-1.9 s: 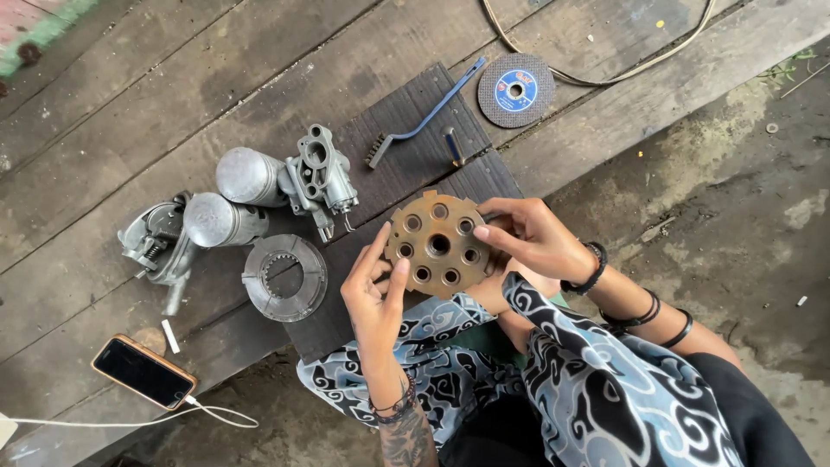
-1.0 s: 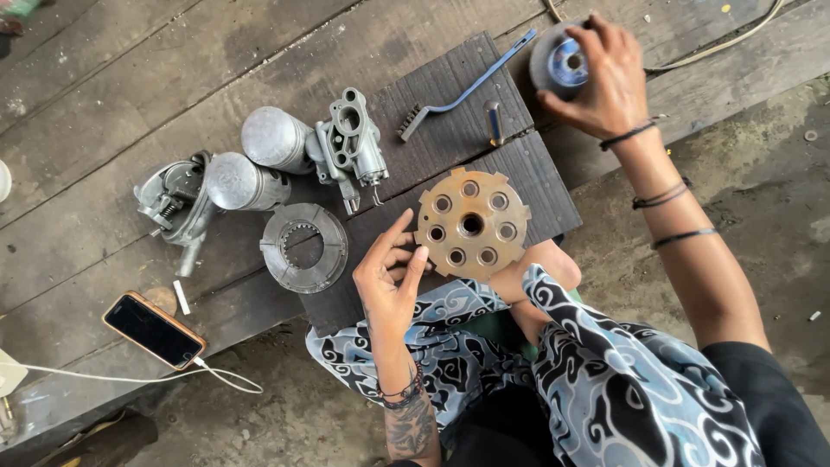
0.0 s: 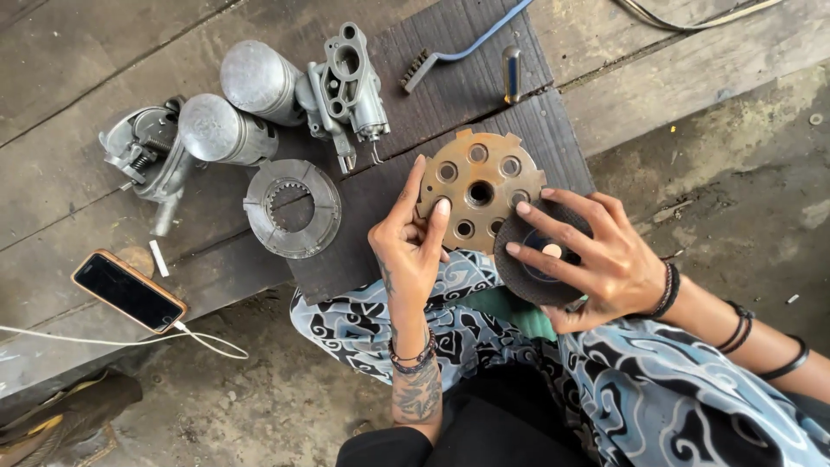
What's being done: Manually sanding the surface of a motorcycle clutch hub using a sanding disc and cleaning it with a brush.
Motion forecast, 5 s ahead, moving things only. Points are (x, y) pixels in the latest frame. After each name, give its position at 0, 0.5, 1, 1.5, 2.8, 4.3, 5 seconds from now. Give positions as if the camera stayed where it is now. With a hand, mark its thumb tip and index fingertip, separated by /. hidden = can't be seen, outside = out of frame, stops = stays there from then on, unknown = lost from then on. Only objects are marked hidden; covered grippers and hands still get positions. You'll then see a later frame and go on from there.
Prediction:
sanding disc with blue label: (550, 252) (557, 209) (553, 247) (570, 238) (553, 238) (538, 261) (536, 266)
left hand: (442, 203)/(422, 164) (461, 192)/(423, 175) stops
right hand: (543, 316)/(513, 250) (516, 267)/(522, 204) (527, 310)/(522, 252) (531, 278)/(539, 234) (533, 302)/(525, 239) (512, 317)/(507, 262) (514, 322)/(504, 266)

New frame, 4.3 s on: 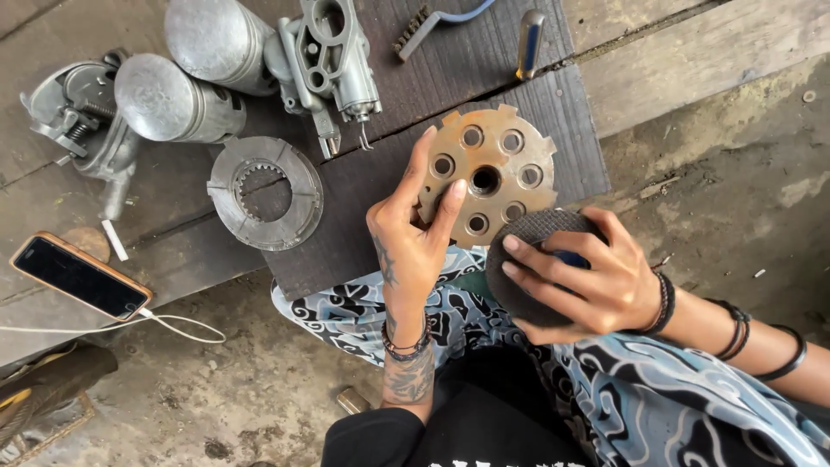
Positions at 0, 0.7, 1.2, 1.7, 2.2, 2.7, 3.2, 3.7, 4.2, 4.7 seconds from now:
bronze clutch hub with holes: (486, 178) (486, 179) (488, 176) (486, 175) (486, 178) (488, 174) (489, 175) (497, 171) (504, 163) (500, 163)
sanding disc with blue label: (550, 269) (547, 273) (565, 258) (545, 247) (562, 262) (587, 217) (590, 190) (764, 127) (669, 184) (584, 198)
left hand: (458, 183)/(428, 136) (459, 184)/(430, 138) (460, 184)/(428, 136) (460, 182)/(426, 133) (461, 186)/(430, 137) (462, 181)/(428, 134) (468, 178)/(448, 116) (463, 156)/(430, 78) (526, 204)/(534, 100) (488, 146)/(485, 95)
right hand: (515, 323)/(512, 263) (517, 329)/(509, 268) (530, 313)/(528, 251) (509, 297)/(508, 239) (527, 321)/(525, 256) (545, 267)/(548, 209) (541, 252)/(551, 182) outside/(738, 79) (710, 240)/(651, 151) (520, 254)/(531, 189)

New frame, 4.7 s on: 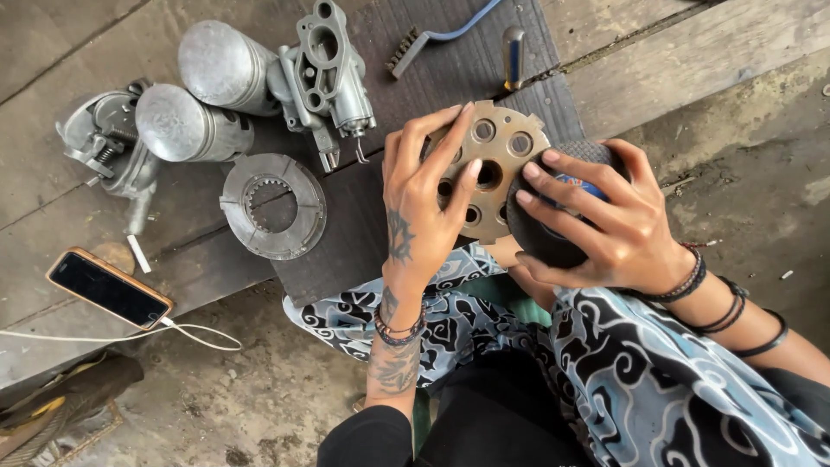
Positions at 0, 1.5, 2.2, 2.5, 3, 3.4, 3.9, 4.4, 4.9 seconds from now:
sanding disc with blue label: (571, 204) (564, 218) (583, 199) (566, 221) (558, 225) (554, 234) (556, 220) (570, 197) (556, 233)
right hand: (511, 259)/(519, 196) (508, 263)/(523, 219) (529, 247)/(540, 203) (513, 265)/(524, 220) (510, 276)/(518, 228) (506, 277)/(510, 233) (507, 269)/(515, 224) (517, 247)/(534, 197) (516, 281)/(514, 233)

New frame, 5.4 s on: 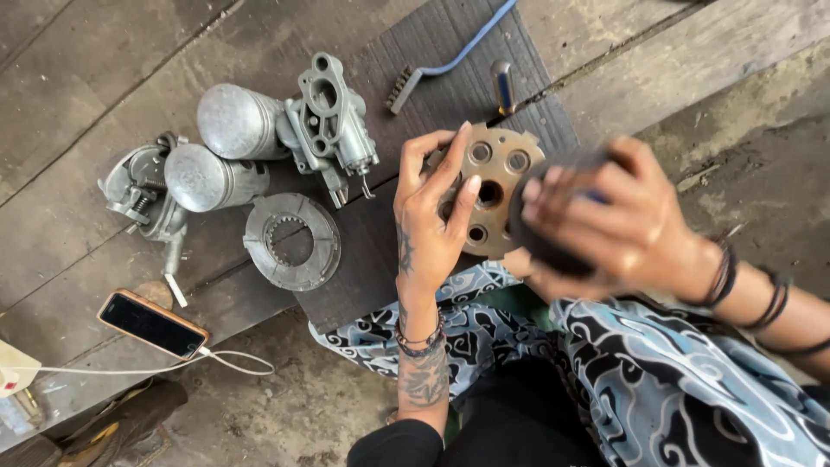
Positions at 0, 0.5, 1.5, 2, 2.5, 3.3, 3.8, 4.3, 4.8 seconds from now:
bronze clutch hub with holes: (489, 192) (489, 192) (489, 208) stops
sanding disc with blue label: (569, 214) (553, 234) (572, 217) (582, 213) (578, 228) (571, 227) (573, 208) (571, 222) (567, 247)
left hand: (471, 175)/(467, 128) (475, 173)/(476, 127) (487, 188)/(499, 145) (483, 186)/(493, 144) (484, 187)/(493, 143) (479, 191)/(478, 146) (476, 189)/(475, 144) stops
right hand: (524, 267)/(531, 213) (521, 289)/(514, 242) (532, 279)/(527, 229) (550, 273)/(536, 218) (535, 279)/(535, 238) (526, 279)/(526, 235) (528, 270)/(532, 216) (524, 272)/(526, 229) (528, 300)/(526, 251)

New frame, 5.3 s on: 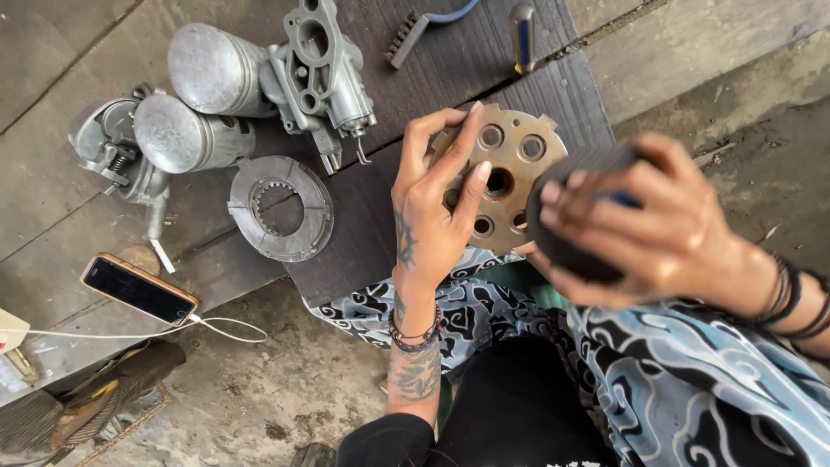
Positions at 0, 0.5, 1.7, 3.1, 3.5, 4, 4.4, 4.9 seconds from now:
sanding disc with blue label: (595, 214) (589, 184) (600, 207) (616, 218) (614, 215) (608, 223) (621, 210) (638, 197)
right hand: (544, 264)/(550, 218) (538, 241)/(544, 187) (537, 256)/(555, 212) (567, 270)/(578, 221) (566, 263)/(576, 218) (557, 278)/(561, 226) (563, 261)/(576, 212) (587, 248)/(593, 196)

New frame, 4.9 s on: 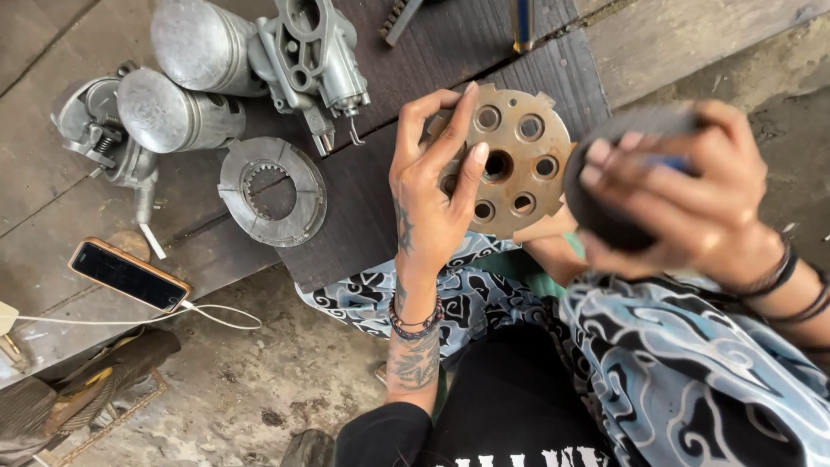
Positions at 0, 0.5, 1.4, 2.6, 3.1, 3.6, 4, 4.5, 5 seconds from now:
bronze clutch hub with holes: (498, 163) (503, 160) (489, 156) (448, 184) (448, 175) (451, 176) (463, 183) (465, 178) (460, 189)
sanding disc with blue label: (635, 179) outside outside stops
blue-handled wire brush: (410, 10) (410, 10) (410, 10) (523, 219) (501, 215) (412, 281) (434, 270) (440, 292) (421, 354)
left hand: (478, 144)/(475, 92) (453, 149)/(452, 103) (436, 153)/(409, 104) (427, 197)/(389, 147) (433, 185)/(387, 141) (426, 193)/(391, 147) (437, 197)/(401, 148) (438, 191)/(397, 144) (433, 202)/(385, 153)
right hand: (583, 232)/(590, 180) outside outside (663, 137)/(637, 113) (649, 120)/(633, 102) (595, 153)/(581, 165) (595, 163)/(576, 146) (601, 153)/(578, 141) (584, 143)/(567, 140)

